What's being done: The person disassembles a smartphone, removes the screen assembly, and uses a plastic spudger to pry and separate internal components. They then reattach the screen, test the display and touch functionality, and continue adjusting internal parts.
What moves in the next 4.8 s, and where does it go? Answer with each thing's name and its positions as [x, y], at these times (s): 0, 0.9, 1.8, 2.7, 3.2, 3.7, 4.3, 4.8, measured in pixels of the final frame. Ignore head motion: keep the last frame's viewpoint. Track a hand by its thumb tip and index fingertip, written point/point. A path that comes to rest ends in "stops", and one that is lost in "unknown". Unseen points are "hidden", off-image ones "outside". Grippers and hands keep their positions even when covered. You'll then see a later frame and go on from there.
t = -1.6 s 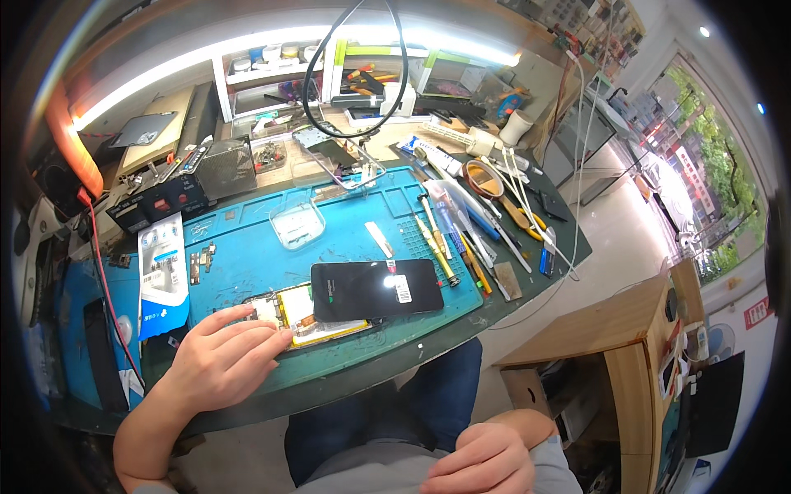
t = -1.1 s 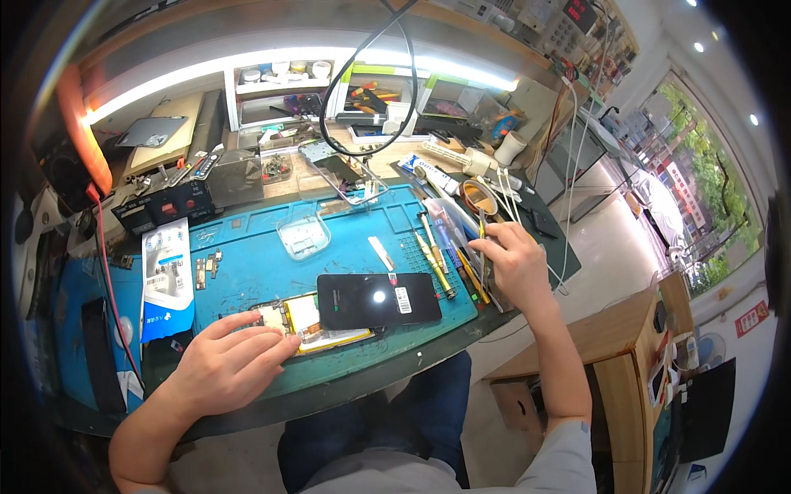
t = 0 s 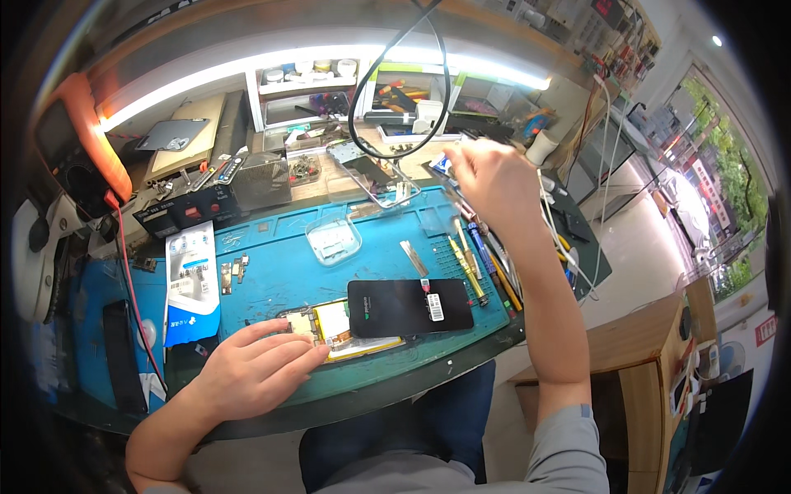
black phone screen with barcode sticker: [410, 306] [388, 311] [370, 322] [377, 320] stops
opened phone body with exposed board: [331, 331] [333, 335] [305, 344] [297, 339] stops
left hand: [302, 369]/[323, 351] [303, 369]/[311, 332] [315, 388]/[322, 352] [290, 367]/[275, 354] [250, 351]/[240, 319] [242, 355]/[213, 312] [244, 352]/[216, 314] [245, 350]/[226, 313]
right hand: [443, 153]/[461, 166] [419, 331]/[377, 277] [413, 340]/[358, 283] [397, 247]/[388, 212] [453, 323]/[450, 282] [477, 407]/[439, 355] [418, 242]/[420, 230] [411, 261]/[411, 243]

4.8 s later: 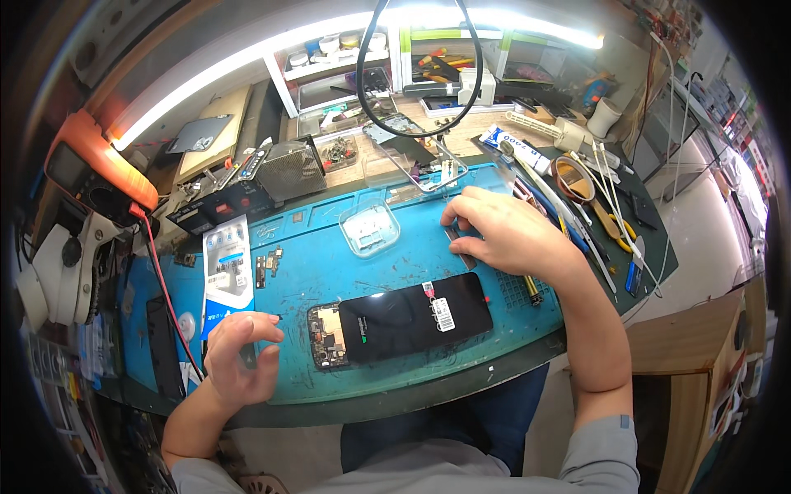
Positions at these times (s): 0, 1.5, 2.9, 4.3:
silver phone midframe: [414, 153] [410, 151] [492, 169] [492, 169]
thin flat metal pry blade: [460, 247] [436, 234] stops
small purple tool: [412, 177] [412, 177] [412, 177] [317, 105]
left hand: [274, 346]/[247, 314] [291, 335]/[287, 311] [309, 338]/[306, 309] [318, 346]/[324, 324]
right hand: [459, 249]/[459, 228] [457, 161]/[466, 162] [545, 177]/[546, 174] [345, 104]/[334, 100]

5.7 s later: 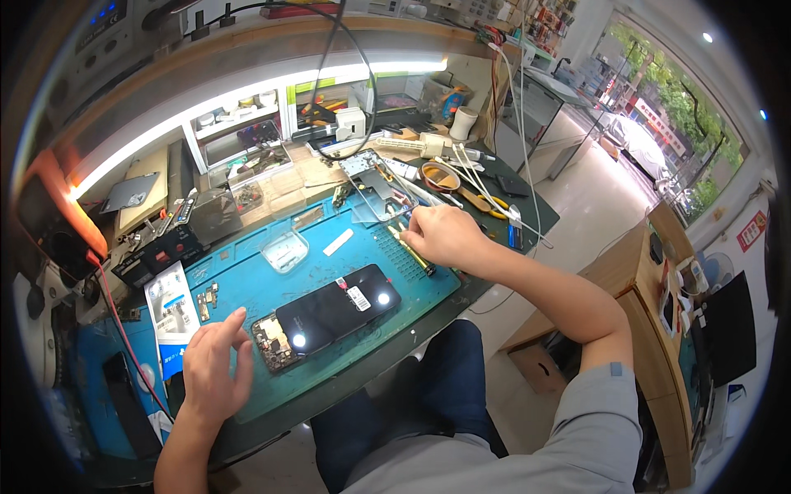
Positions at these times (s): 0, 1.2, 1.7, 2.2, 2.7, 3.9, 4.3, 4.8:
bunch of yellow-gold screwdrivers: [412, 248] [413, 259] [440, 232] [339, 191] hidden hidden hidden hidden
left hand: [244, 345]/[241, 310] [241, 342]/[241, 308] [249, 349]/[251, 313] [259, 348]/[260, 315] [268, 351]/[271, 317] [270, 351]/[276, 319] [258, 349]/[262, 320] [236, 334]/[239, 302]
right hand: [404, 241]/[420, 236] [420, 254]/[410, 254] [433, 242]/[430, 236] [325, 205]/[342, 217] [245, 154]/[250, 150] [238, 147]/[249, 142] [289, 159]/[302, 161] [418, 241]/[433, 236]

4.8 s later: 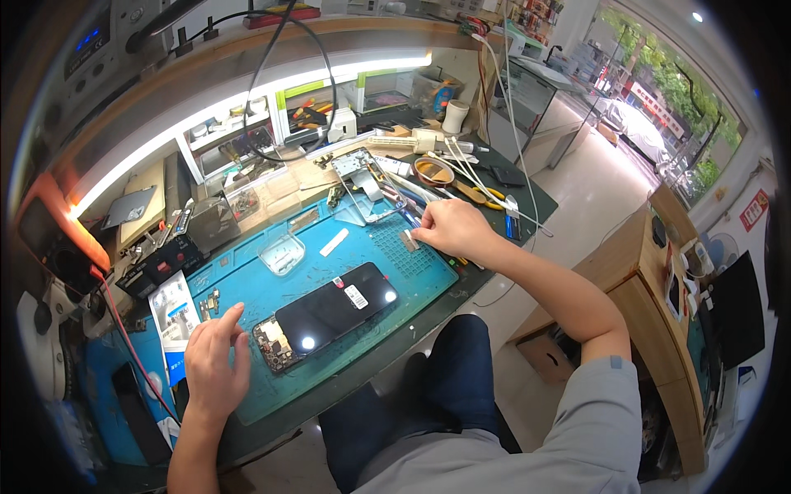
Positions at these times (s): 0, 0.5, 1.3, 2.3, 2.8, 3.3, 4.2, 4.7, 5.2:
black phone screen with barcode sticker: [336, 308] [336, 308] [336, 308] [336, 308] [336, 308] [336, 308] [325, 319] [293, 299] [287, 333]
opened phone body with exposed board: [272, 343] [272, 343] [272, 343] [272, 343] [272, 343] [272, 343] [271, 343] [250, 330] [259, 428]
blue precision screwdriver: [409, 216] [428, 212] [273, 181] [219, 155] hidden hidden hidden hidden hidden
left hand: [239, 338]/[239, 307] [238, 337]/[237, 305] [250, 341]/[250, 310] [265, 348]/[268, 320] [258, 341]/[259, 317] [300, 382]/[258, 306] [298, 377]/[256, 303] [285, 370]/[223, 296] [237, 377]/[285, 295]
right hand: [415, 237]/[430, 231] [446, 233]/[463, 226] [297, 177]/[294, 172] [238, 164]/[238, 160] [313, 177]/[310, 176] [340, 177]/[335, 173] [360, 335]/[292, 294] [319, 284]/[269, 270] [301, 358]/[263, 399]

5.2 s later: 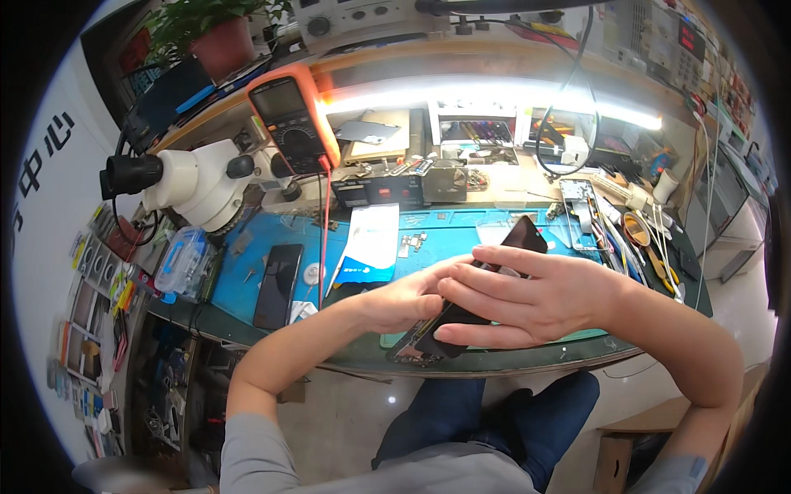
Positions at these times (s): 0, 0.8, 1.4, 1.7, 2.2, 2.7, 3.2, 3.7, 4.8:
black phone screen with barcode sticker: [484, 290] [465, 255] [440, 246] [440, 247] [440, 249] [441, 253] [441, 254] [438, 250] [422, 231]
opened phone body with exposed board: [417, 346] [431, 330] [420, 329] [424, 328] [422, 328] [422, 335] [421, 335] [420, 332] [420, 316]
silver phone midframe: [582, 215] [582, 215] [582, 215] [582, 215] [587, 187] [527, 198] stops
small green circuit board: [555, 210] [555, 210] [555, 210] [555, 210] [555, 210] [555, 210] [555, 212] [555, 199] [478, 253]
left hand: [436, 297]/[486, 266] [436, 281]/[479, 256] [403, 257]/[458, 261] [400, 252]/[457, 265] [400, 254]/[459, 267] [402, 262]/[459, 271] [399, 260]/[456, 272] [397, 255]/[454, 268] [381, 231]/[442, 241]
right hand: [485, 315]/[441, 325] [632, 188]/[642, 205] [522, 214]/[541, 237] [507, 222]/[517, 224] [579, 209]/[584, 211] [508, 232]/[516, 236] [566, 217]/[569, 198] [558, 213]/[555, 199] [498, 255]/[493, 247]

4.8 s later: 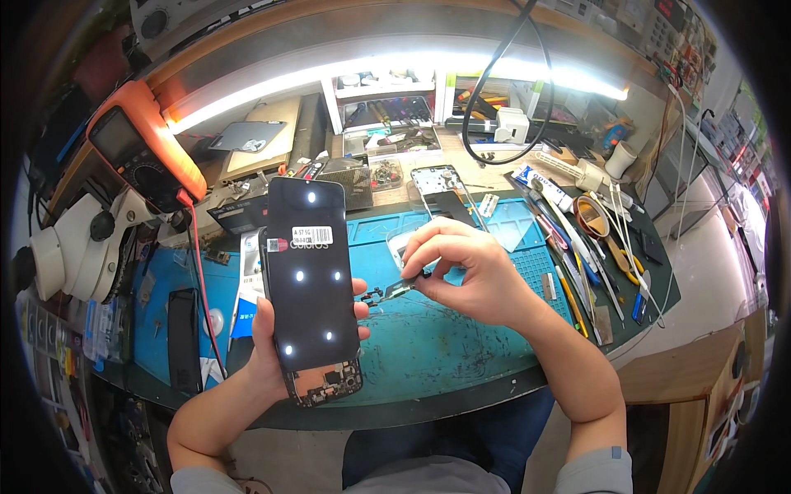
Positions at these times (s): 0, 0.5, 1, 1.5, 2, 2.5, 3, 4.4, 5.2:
black phone screen with barcode sticker: [311, 272] [312, 272] [321, 275] [338, 283] [343, 281] [353, 297] [346, 294] [335, 282] [313, 272]
opened phone body with exposed board: [326, 382] [324, 379] [329, 384] [336, 391] [330, 390] [342, 390] [339, 385] [340, 380] [326, 372]
small green circuit board: [389, 291] [386, 290] [512, 175] [512, 213] stops
left hand: [251, 293]/[346, 270] [249, 287]/[345, 271] [263, 299]/[354, 277] [282, 307]/[365, 282] [276, 292]/[374, 283] [294, 285]/[383, 293] [284, 280]/[376, 290] [276, 267]/[370, 276] [247, 268]/[352, 264]
right hand: [419, 284]/[409, 277] [417, 283]/[408, 276] [520, 195]/[519, 184] [506, 192]/[494, 183] [395, 207]/[374, 214] [408, 223]/[384, 234] [405, 230]/[374, 232] [371, 277]/[363, 235] [366, 313]/[356, 248]

